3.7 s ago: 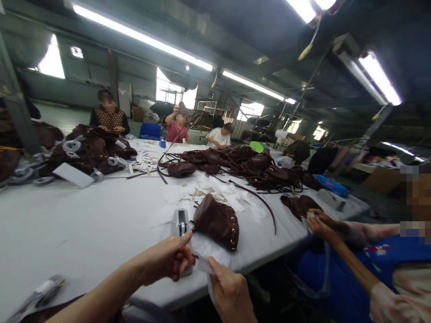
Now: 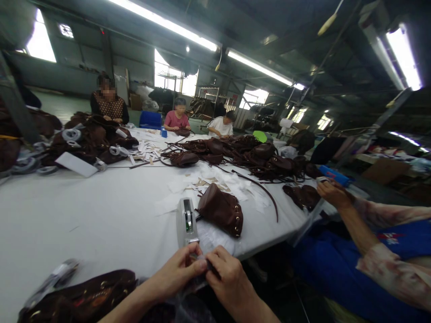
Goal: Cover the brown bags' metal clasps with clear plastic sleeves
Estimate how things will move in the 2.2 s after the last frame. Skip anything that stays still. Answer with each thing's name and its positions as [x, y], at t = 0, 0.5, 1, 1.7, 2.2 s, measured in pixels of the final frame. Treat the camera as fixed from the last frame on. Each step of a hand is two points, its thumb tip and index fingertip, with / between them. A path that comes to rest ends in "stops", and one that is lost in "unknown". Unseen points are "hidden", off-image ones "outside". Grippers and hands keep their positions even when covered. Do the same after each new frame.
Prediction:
brown strap in clear plastic sleeve: [201, 271] [202, 266] [203, 267] [185, 277] [177, 287]
left hand: [207, 262]/[202, 261] [200, 250]/[201, 256] [205, 285]/[205, 260] [186, 274]/[184, 281] [179, 293]/[180, 289]
right hand: [213, 267]/[204, 265] [202, 256]/[205, 268] [208, 255]/[206, 265] [183, 283]/[186, 286] [184, 288]/[185, 288]

